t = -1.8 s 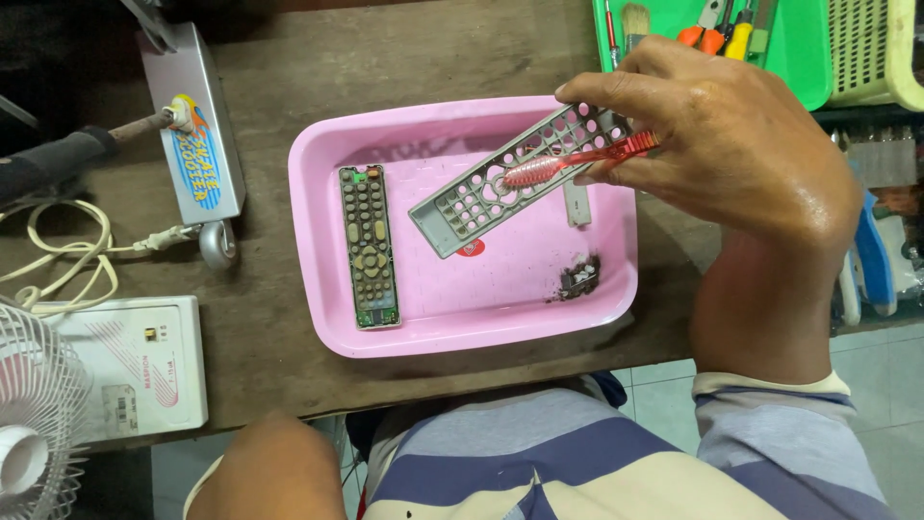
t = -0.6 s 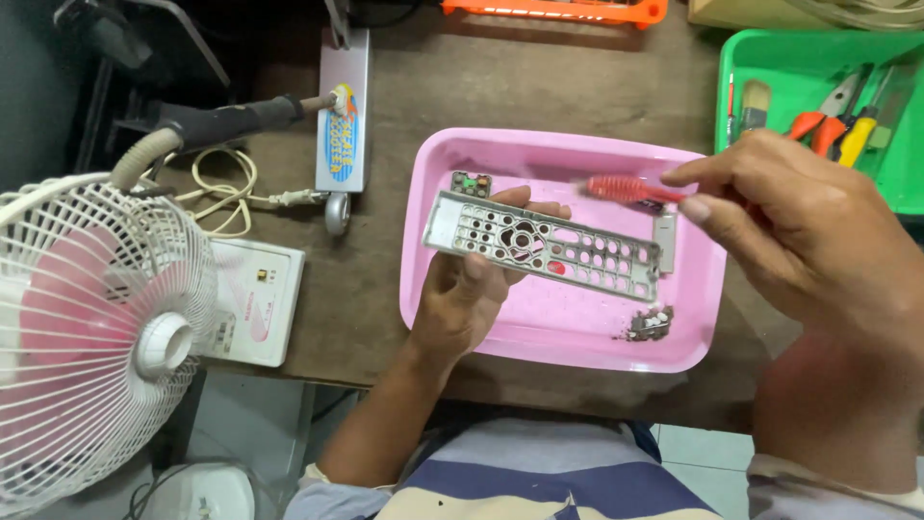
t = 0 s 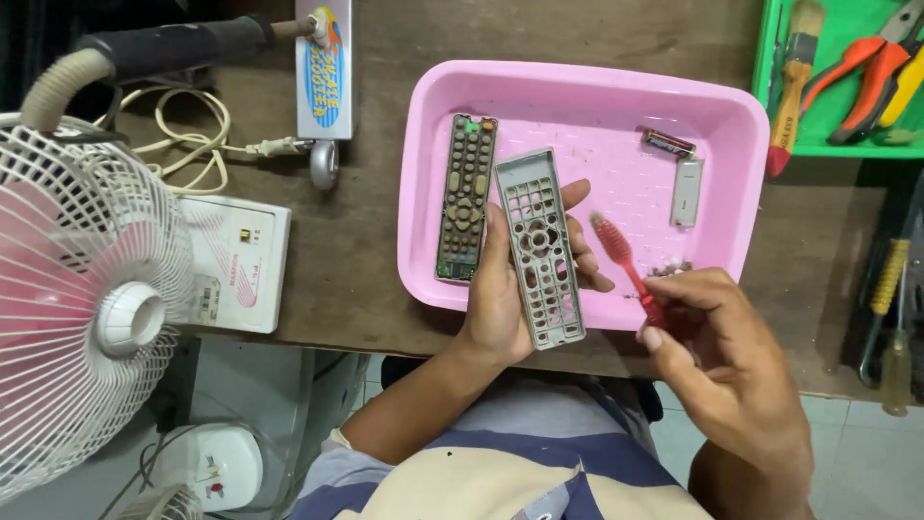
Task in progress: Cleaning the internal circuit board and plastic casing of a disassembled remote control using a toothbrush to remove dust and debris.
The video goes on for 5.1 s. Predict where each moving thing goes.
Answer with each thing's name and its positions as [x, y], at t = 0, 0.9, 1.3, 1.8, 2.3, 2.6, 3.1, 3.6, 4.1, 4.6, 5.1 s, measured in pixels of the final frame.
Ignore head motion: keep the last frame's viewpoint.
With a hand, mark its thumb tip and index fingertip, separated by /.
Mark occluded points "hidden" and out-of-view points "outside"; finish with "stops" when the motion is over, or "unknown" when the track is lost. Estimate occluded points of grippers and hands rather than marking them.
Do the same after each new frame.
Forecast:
gray remote control front casing: [540, 248] [558, 266] [556, 274] [560, 284] [555, 284] [556, 279] [559, 281] [579, 286] [602, 294] [603, 289] [606, 282]
red toothbrush: [635, 277] [604, 291] [593, 301] [584, 299] [623, 273] [589, 241] [633, 242] [668, 245] [682, 273] [668, 288] [677, 287]
left hand: [491, 211]/[583, 188] [513, 227]/[596, 224] [512, 226]/[593, 232] [516, 236]/[598, 239] [514, 227]/[585, 212] [525, 223]/[549, 175] [536, 218]/[570, 177] [566, 224]/[608, 186] [594, 231]/[635, 193] [597, 222]/[632, 191] [600, 222]/[633, 182]
right hand: [650, 334]/[652, 284] [624, 332]/[627, 309] [610, 345]/[615, 319] [612, 338]/[611, 316] [632, 316]/[637, 277] [616, 285]/[605, 249] [669, 287]/[655, 251] [683, 284]/[687, 250] [700, 312]/[699, 276] [697, 330]/[691, 296] [697, 327]/[692, 291]

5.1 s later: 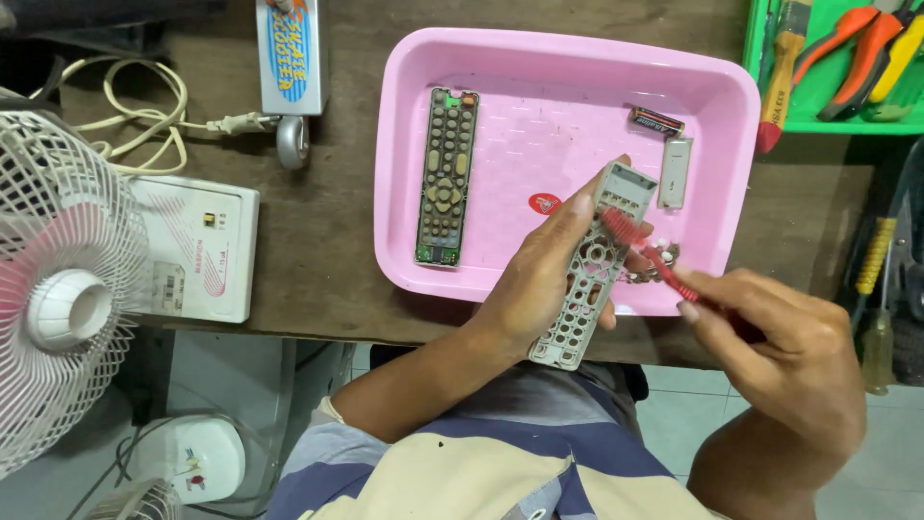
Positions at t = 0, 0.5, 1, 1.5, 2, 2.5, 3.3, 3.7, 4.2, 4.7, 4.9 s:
gray remote control front casing: [592, 266] [594, 252] [591, 254] [594, 260] [595, 264] [600, 270] [603, 284] stops
red toothbrush: [664, 270] [718, 260] [659, 285] [709, 263] [710, 257] [697, 265] [690, 272] [696, 274] [696, 277] [690, 291] [702, 269]
left hand: [585, 202]/[621, 160] [580, 183]/[619, 143] [579, 187]/[605, 144] [587, 188]/[638, 168] [584, 197]/[642, 207] [598, 214]/[623, 216] [608, 228]/[634, 232] [612, 238]/[636, 241] [607, 235]/[637, 237] stops
right hand: [684, 311]/[680, 274] [724, 296]/[740, 264] [690, 327]/[684, 291] [713, 303]/[730, 268] [714, 295]/[730, 262] [736, 321]/[719, 272] [744, 328]/[721, 274] [745, 332]/[724, 278] [748, 340]/[722, 283] [750, 346]/[720, 298] [744, 325]/[729, 275]

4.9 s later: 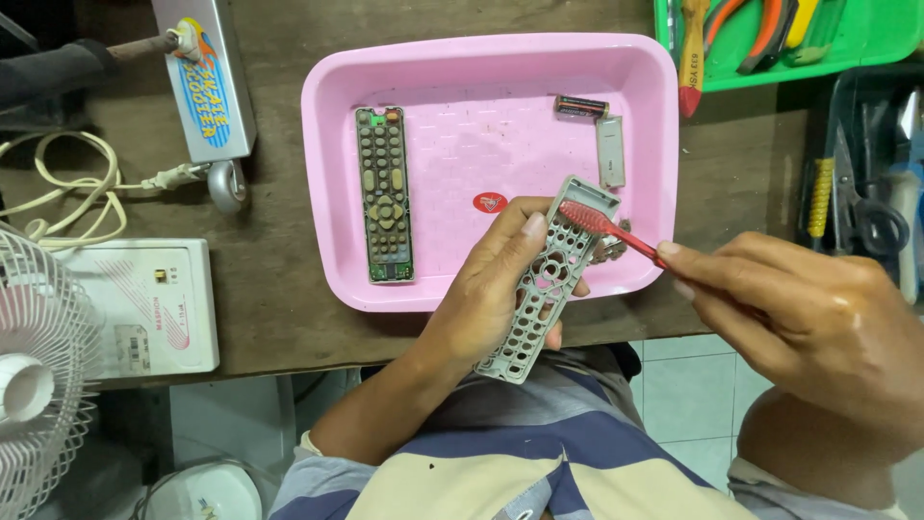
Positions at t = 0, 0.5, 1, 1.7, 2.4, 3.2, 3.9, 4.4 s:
gray remote control front casing: [549, 279] [549, 281] [543, 280] [540, 279] [532, 276] [531, 272] [532, 267] [528, 256]
red toothbrush: [637, 243] [634, 250] [657, 233] [641, 234] [617, 284] [613, 272] [622, 251] [614, 254]
left hand: [539, 224]/[574, 216] [540, 222]/[573, 220] [536, 214]/[576, 216] [534, 210]/[571, 214] [525, 212]/[560, 213] [522, 208]/[561, 208] [515, 204]/[558, 199] [503, 200]/[545, 187]
right hand: [686, 292]/[662, 244] [683, 303]/[658, 254] [696, 279]/[677, 234] [671, 272]/[659, 239] [663, 322]/[637, 279] [647, 311]/[630, 272] [650, 288]/[635, 252] [636, 292]/[631, 250]

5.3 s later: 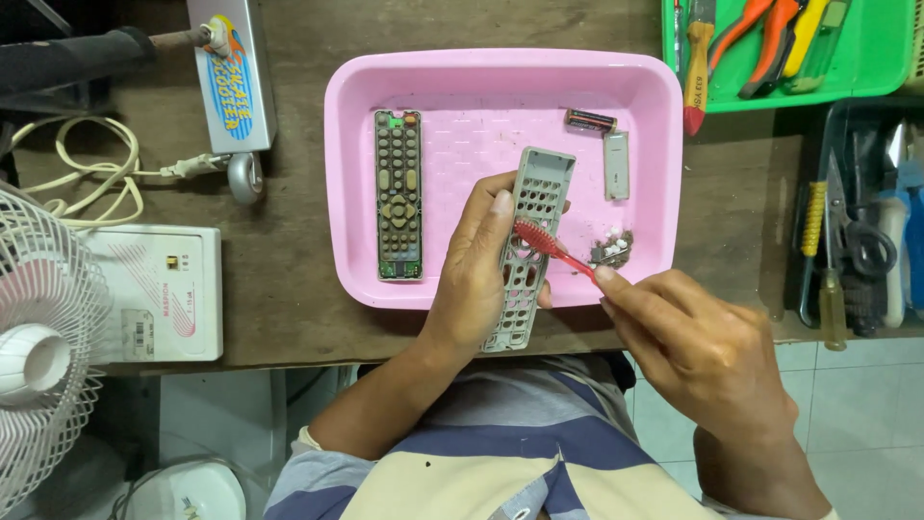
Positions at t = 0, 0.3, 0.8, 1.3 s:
red toothbrush: [585, 269] [608, 256] [590, 268] [604, 263]
right hand: [612, 301]/[600, 271] [632, 293]/[628, 261] [617, 301]/[607, 268] [633, 300]/[625, 266]

